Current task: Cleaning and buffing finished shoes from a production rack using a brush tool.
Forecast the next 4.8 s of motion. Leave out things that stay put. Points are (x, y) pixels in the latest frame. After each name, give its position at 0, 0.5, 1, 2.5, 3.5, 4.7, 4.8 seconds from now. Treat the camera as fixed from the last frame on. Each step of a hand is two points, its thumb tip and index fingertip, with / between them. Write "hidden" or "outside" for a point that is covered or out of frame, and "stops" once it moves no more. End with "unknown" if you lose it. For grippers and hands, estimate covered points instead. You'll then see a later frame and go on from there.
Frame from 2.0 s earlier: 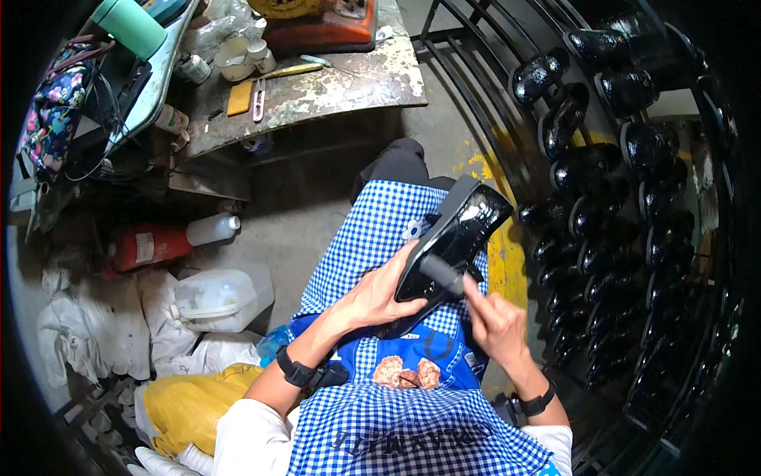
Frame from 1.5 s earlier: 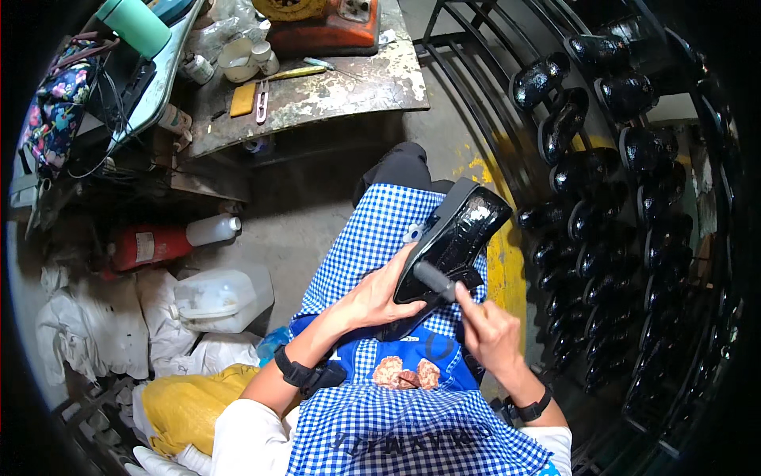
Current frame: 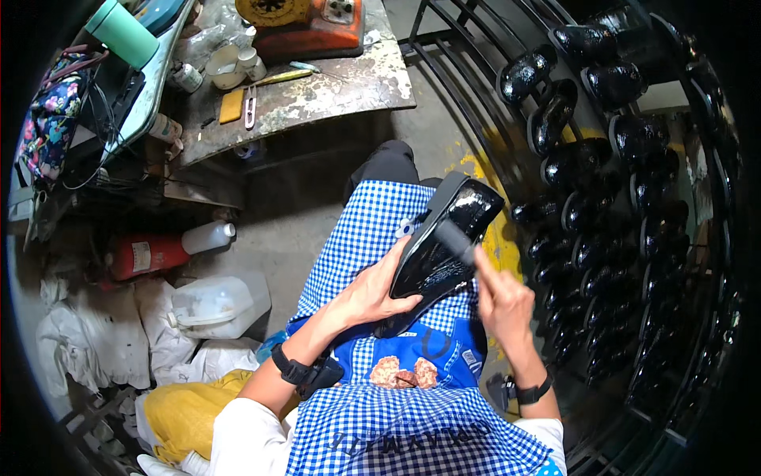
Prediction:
gray-headed brush tool: (464, 249) (450, 267) (514, 268) (478, 245) (456, 260) (456, 244) (477, 229)
left hand: (417, 300)/(409, 235) (419, 302)/(412, 236) (419, 271)/(402, 222) (416, 242)/(419, 238) (415, 242)/(418, 232) (417, 243)/(428, 238) (416, 243)/(426, 236)
right hand: (480, 279)/(479, 249) (472, 291)/(468, 267) (487, 286)/(474, 274) (483, 272)/(493, 247) (465, 285)/(473, 262) (466, 272)/(473, 247) (481, 259)/(494, 232)

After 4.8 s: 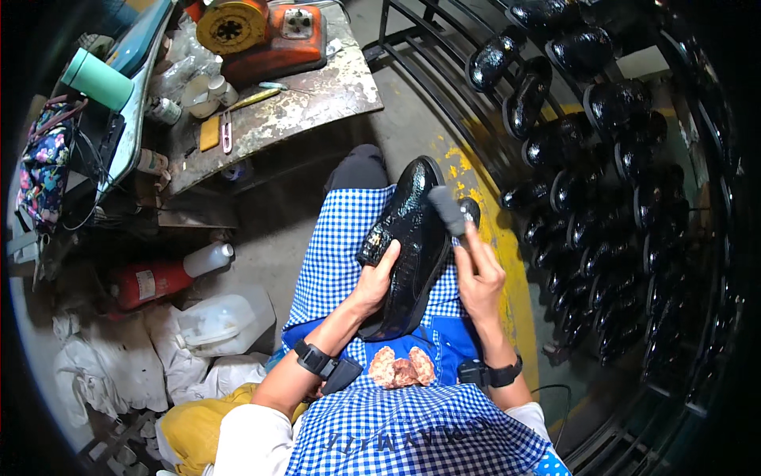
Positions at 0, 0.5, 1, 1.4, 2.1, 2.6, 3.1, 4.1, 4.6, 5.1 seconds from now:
gray-headed brush tool: (454, 221) (447, 266) (433, 288) (432, 272) (434, 260) (439, 266) (441, 243) (440, 222) (480, 256) (491, 183)
glossy black loafer: (408, 246) (407, 246) (408, 246) (408, 246) (408, 244) (407, 245) (409, 244) (401, 244) (419, 216) (416, 135)
left hand: (395, 243)/(406, 234) (396, 243)/(403, 234) (394, 239)/(400, 231) (395, 240)/(402, 233) (398, 241)/(406, 232) (395, 241)/(403, 232) (399, 242)/(406, 236) (392, 242)/(403, 236) (377, 193)/(421, 192) (350, 145)/(384, 138)
right hand: (462, 251)/(472, 222) (463, 289)/(465, 268) (449, 308)/(446, 292) (451, 294)/(448, 278) (449, 282)/(449, 265) (450, 289)/(452, 272) (453, 269)/(454, 252) (454, 250)/(458, 229) (470, 286)/(454, 253) (454, 208)/(454, 179)

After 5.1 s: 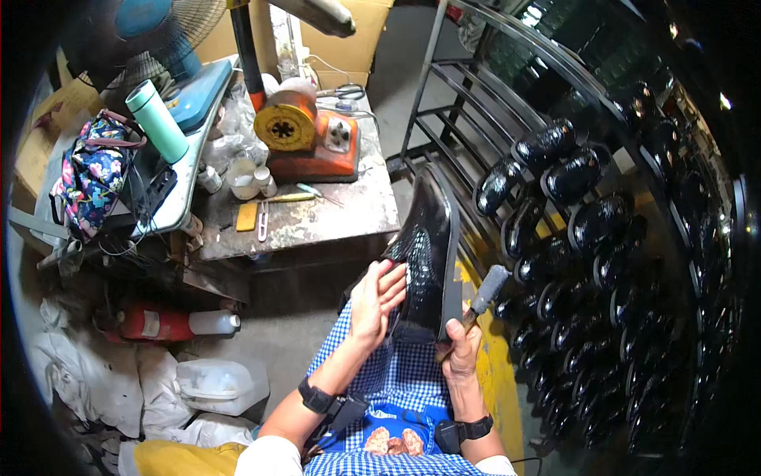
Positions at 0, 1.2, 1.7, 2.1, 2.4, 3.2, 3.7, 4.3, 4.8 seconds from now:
gray-headed brush tool: (480, 302) (408, 72) (471, 260) (455, 361) (471, 348) (448, 326) (513, 327) (559, 375) (509, 378)
glossy black loafer: (424, 262) (356, 64) (394, 210) (398, 303) (412, 307) (413, 315) (416, 315) (466, 301) (495, 305)
left hand: (372, 265)/(399, 263) (390, 318)/(393, 317) (363, 279)/(381, 277) (401, 312)/(413, 307) (416, 325)/(417, 317) (413, 327)/(416, 321) (408, 327)/(419, 315) (472, 354)/(478, 341) (477, 335)/(475, 318)
right hand: (448, 323)/(451, 297) (384, 81)/(387, 90) (455, 283)/(436, 282) (451, 385)/(432, 379) (473, 367)/(478, 346) (453, 353)/(458, 333) (500, 342)/(505, 334) (545, 363)/(546, 351) (484, 377)/(498, 362)

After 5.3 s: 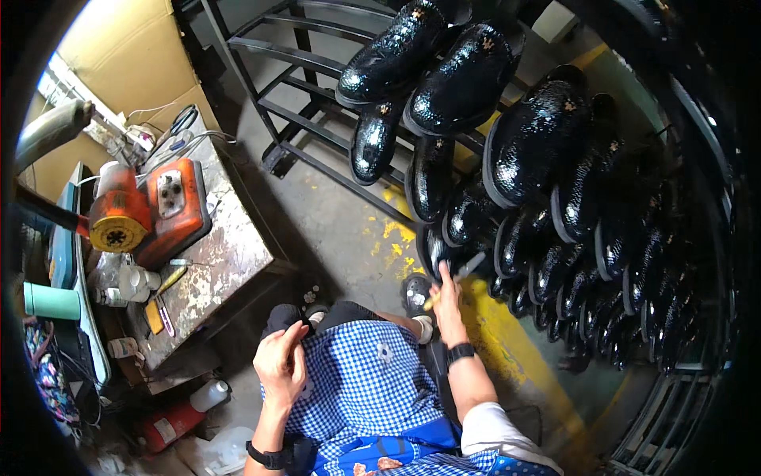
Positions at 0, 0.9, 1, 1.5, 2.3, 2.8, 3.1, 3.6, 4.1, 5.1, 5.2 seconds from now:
gray-headed brush tool: (459, 276) (489, 319) (490, 341) (490, 373) (437, 329) (244, 143) (198, 116) (189, 125) (360, 320) hidden hidden
glossy black loafer: (435, 244) (424, 229) stops
glossy black loafer: (471, 268) (477, 282) (476, 299) (449, 341) (293, 326) (140, 161) (123, 144) (111, 157) (196, 261) (462, 249) (449, 249)
left hand: (295, 346)/(298, 325) (294, 334)/(298, 315) (295, 333)/(298, 315) (293, 336)/(294, 317) (282, 317)/(256, 288) (290, 334)/(274, 313) (287, 334)/(272, 313) (288, 333)/(276, 316) (277, 335)/(270, 320) (285, 330)/(287, 313) (288, 328)/(290, 311)
right hand: (439, 266)/(440, 275) (483, 307)/(471, 312) (485, 333)/(472, 342) (486, 381)/(472, 386) (411, 349)/(395, 325) (219, 153)/(231, 169) (177, 128)/(184, 138) (171, 141)/(174, 150) (346, 290)/(359, 255) (458, 265)/(457, 269) (457, 264)/(456, 269)

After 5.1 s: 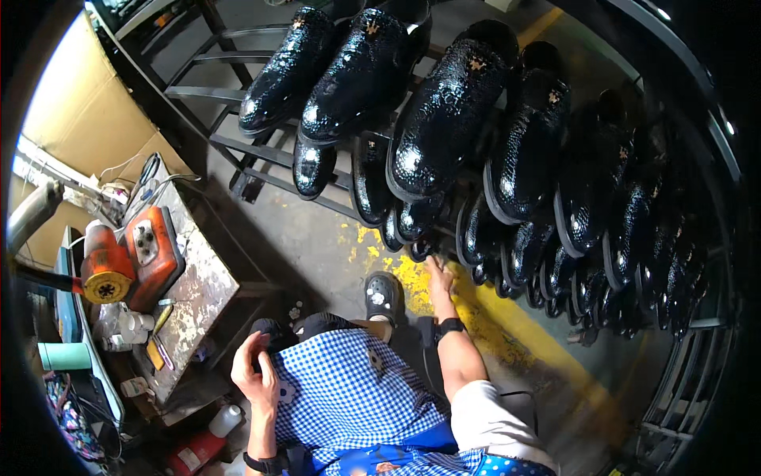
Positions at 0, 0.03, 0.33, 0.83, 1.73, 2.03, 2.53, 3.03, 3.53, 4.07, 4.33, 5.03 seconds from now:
gray-headed brush tool: hidden hidden hidden (495, 311) (440, 359) (407, 380) (406, 373) (404, 399) (407, 407) (405, 402) (401, 395) (394, 391)
glossy black loafer: (482, 273) (482, 273) (482, 273) (471, 287) (334, 330) (270, 371) (271, 372) (260, 384) stops
left hand: (256, 352)/(254, 336) (257, 350)/(256, 335) (257, 357)/(256, 341) (261, 356)/(262, 341) (298, 369)/(293, 345) (291, 383)/(291, 361) (285, 395)/(286, 377) (285, 397)/(279, 393) (286, 394)/(287, 389) (293, 395)/(294, 393) (288, 398)/(289, 395) (279, 399)/(282, 399)
right hand: (430, 259)/(432, 262) (430, 258)/(431, 263) (471, 268)/(462, 282) (480, 304)/(478, 307) (414, 376)/(406, 361) (378, 403)/(371, 374) (386, 393)/(379, 379) (367, 408)/(370, 400) (363, 414)/(368, 395) (364, 414)/(367, 394) (366, 410)/(364, 388) (365, 403)/(358, 383)

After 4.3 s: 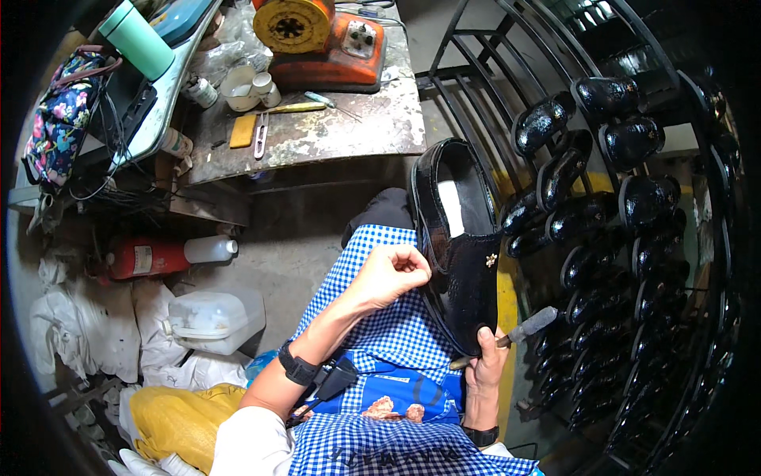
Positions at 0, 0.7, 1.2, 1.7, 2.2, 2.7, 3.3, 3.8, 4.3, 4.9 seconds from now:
gray-headed brush tool: (517, 333) (509, 328) (510, 326) (551, 326) (529, 263) (489, 263) (468, 264) (459, 272) (454, 292) (518, 252)
glossy black loafer: (457, 248) (453, 249) (459, 246) (454, 257) (427, 281) (430, 264) (426, 262) (425, 261) (424, 268) (425, 268)
left hand: (428, 275)/(428, 274) (421, 271)/(424, 273) (416, 271)/(418, 270) (432, 295)/(433, 245) (424, 276)/(435, 258) (410, 252)/(439, 247) (402, 255)/(429, 248) (401, 252)/(425, 244) stops
right hand: (480, 330)/(476, 313) (482, 324)/(471, 306) (484, 314)/(474, 308) (504, 340)/(505, 317) (521, 300)/(537, 267) (493, 292)/(500, 267) (471, 291)/(481, 268) (471, 300)/(473, 280) (461, 315)/(464, 297) (510, 279)/(522, 250)

